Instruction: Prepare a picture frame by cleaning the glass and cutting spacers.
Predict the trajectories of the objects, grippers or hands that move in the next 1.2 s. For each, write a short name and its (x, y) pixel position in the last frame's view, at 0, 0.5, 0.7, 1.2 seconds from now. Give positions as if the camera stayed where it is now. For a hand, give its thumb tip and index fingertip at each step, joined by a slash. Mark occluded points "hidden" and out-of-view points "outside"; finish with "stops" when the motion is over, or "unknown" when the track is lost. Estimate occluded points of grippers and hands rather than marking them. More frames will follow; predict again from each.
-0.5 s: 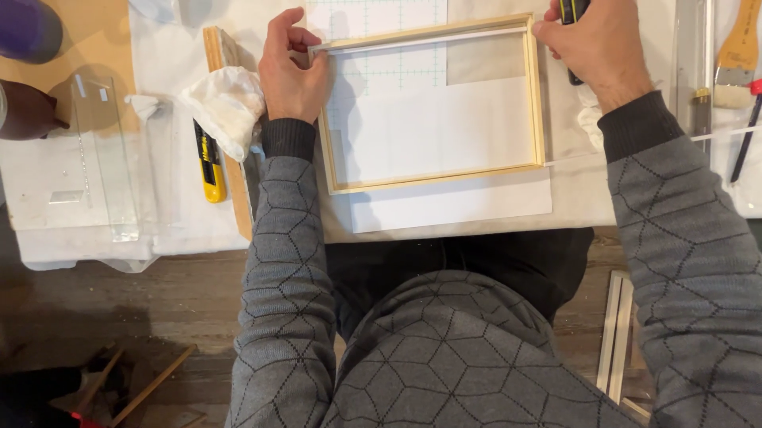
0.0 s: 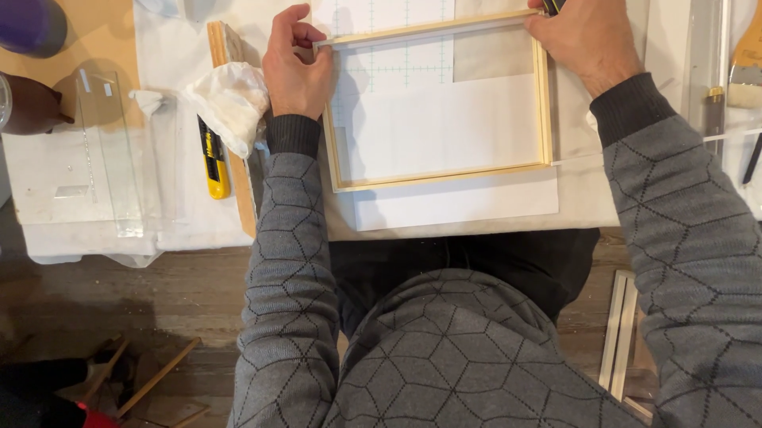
black and yellow utility knife: (555, 7) (659, 34) (682, 58) (700, 55)
left hand: (322, 47)/(306, 10) (319, 45)/(302, 10) (317, 45)/(299, 10) (323, 171)/(306, 142)
right hand: (534, 23)/(544, 16) (631, 57)/(652, 41) (660, 85)/(692, 55) (633, 124)/(646, 84)

